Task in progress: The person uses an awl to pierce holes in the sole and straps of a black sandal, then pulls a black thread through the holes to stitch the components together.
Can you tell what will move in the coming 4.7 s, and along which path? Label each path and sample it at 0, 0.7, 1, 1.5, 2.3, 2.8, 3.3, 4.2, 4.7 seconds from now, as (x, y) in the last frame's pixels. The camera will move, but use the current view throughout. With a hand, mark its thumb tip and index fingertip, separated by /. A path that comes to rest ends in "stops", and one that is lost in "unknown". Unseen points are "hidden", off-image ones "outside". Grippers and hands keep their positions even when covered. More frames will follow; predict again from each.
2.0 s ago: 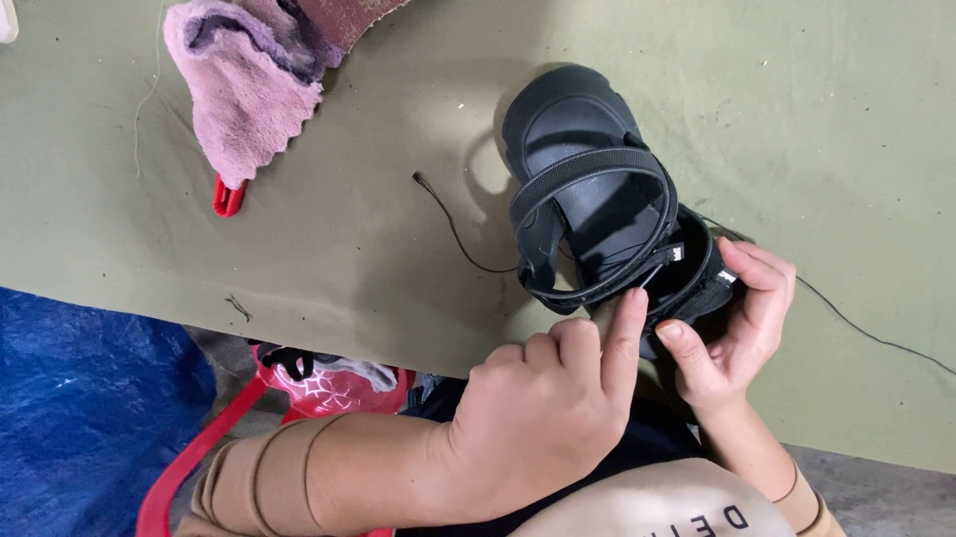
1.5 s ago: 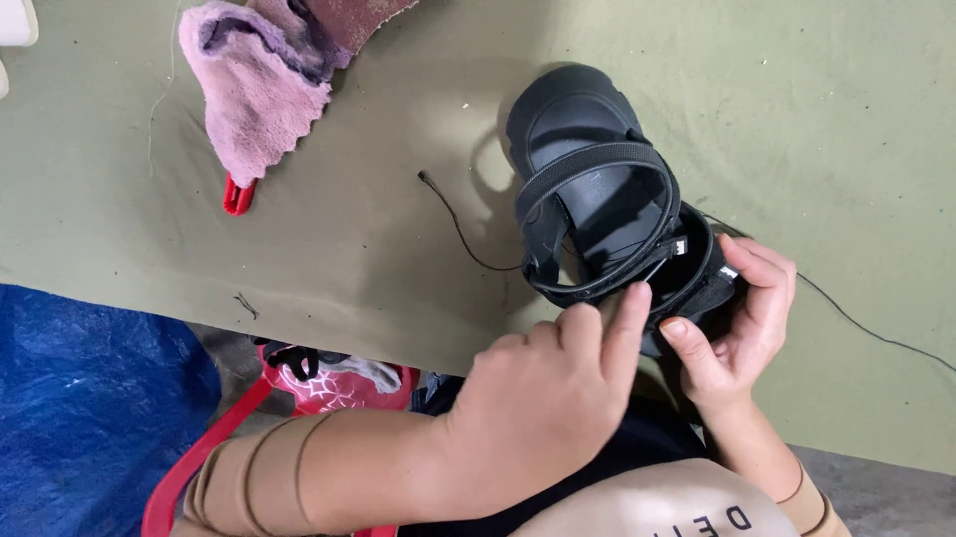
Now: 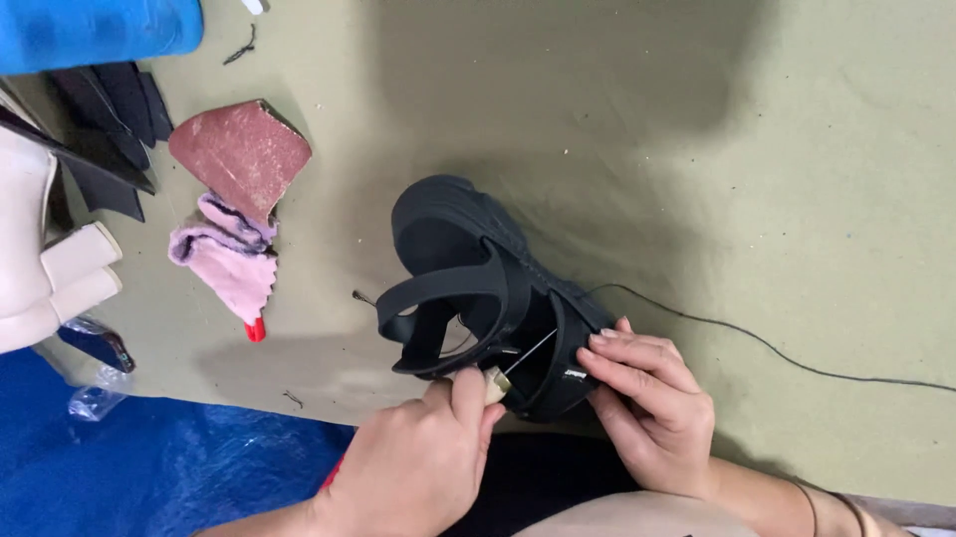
black sandal: (496, 303) (479, 295) (479, 296) (481, 293) (489, 291) (490, 287) (489, 294) (505, 204) (499, 219)
stitching awl: (494, 385) (492, 380) (493, 377) (498, 373) (503, 366) (510, 359) (523, 351) (491, 260) (481, 276)
long black thread: (769, 346) (769, 346) (769, 346) (769, 346) (769, 346) (769, 346) (769, 346) (881, 242) (831, 242)
left hand: (495, 410)/(466, 402) (492, 404)/(466, 392) (493, 399)/(465, 392) (498, 396)/(472, 389) (507, 391)/(478, 387) (514, 385)/(490, 367) (526, 379)/(510, 336) (491, 282)/(499, 242) (480, 293)/(473, 279)
right hand: (591, 377)/(585, 356) (585, 366)/(576, 349) (584, 365)/(574, 350) (586, 363)/(574, 348) (591, 361)/(579, 347) (594, 358)/(579, 345) (598, 363)/(581, 348) (679, 262)/(648, 280) (643, 259)/(616, 279)

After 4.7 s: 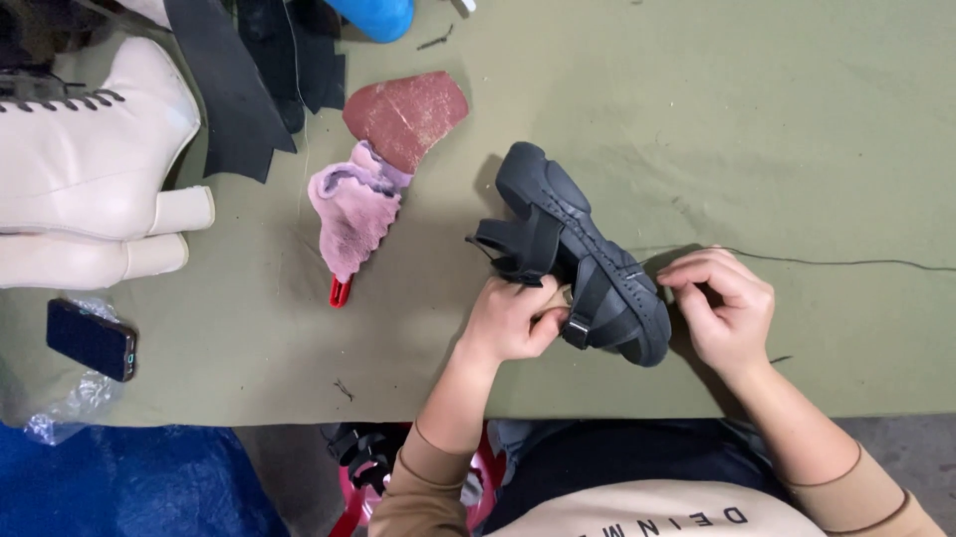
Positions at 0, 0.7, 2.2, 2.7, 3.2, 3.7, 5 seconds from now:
black sandal: (575, 257) (477, 210) (496, 189) (561, 158) (570, 157) (556, 146) (568, 151)
stitching awl: (559, 298) (482, 254) (498, 234) (547, 201) (553, 203) (546, 189) (556, 197)
long black thread: (784, 260) (713, 232) (920, 264) (920, 264) (920, 264) outside (722, 104)
left hand: (560, 310)/(550, 304) (487, 263)/(496, 263) (500, 245)/(500, 241) (547, 217)/(548, 207) (542, 222)/(548, 204) (544, 208)/(543, 186) (555, 212)/(554, 192)
right hand: (679, 274)/(664, 287) (693, 278)/(679, 293) (710, 274)/(711, 234) (719, 225)/(706, 235) (658, 145)/(616, 142) outside/(882, 21) outside/(701, 8)

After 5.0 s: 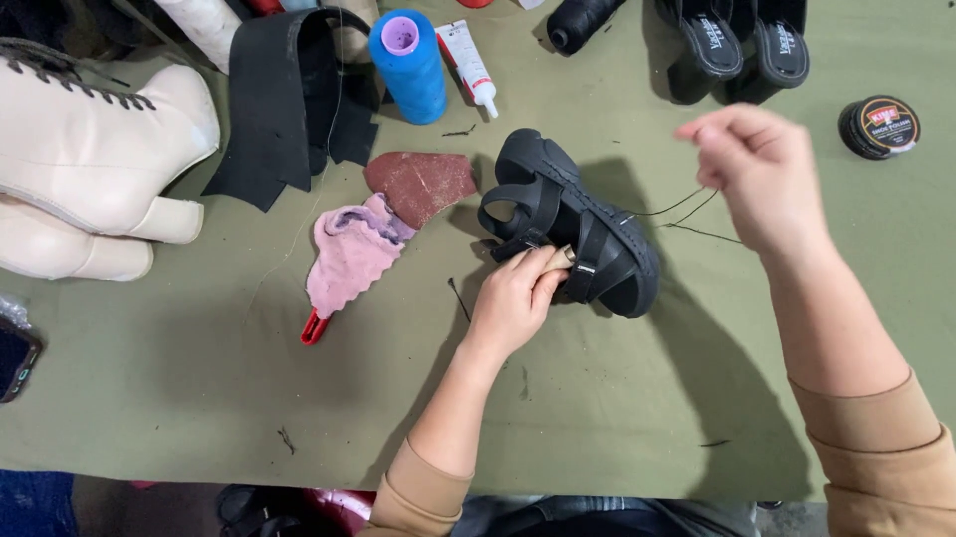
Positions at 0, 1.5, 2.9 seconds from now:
long black thread: (690, 213) (648, 208) (766, 265)
right hand: (706, 134)/(691, 139) (644, 201)/(653, 178) (658, 274)/(628, 214)

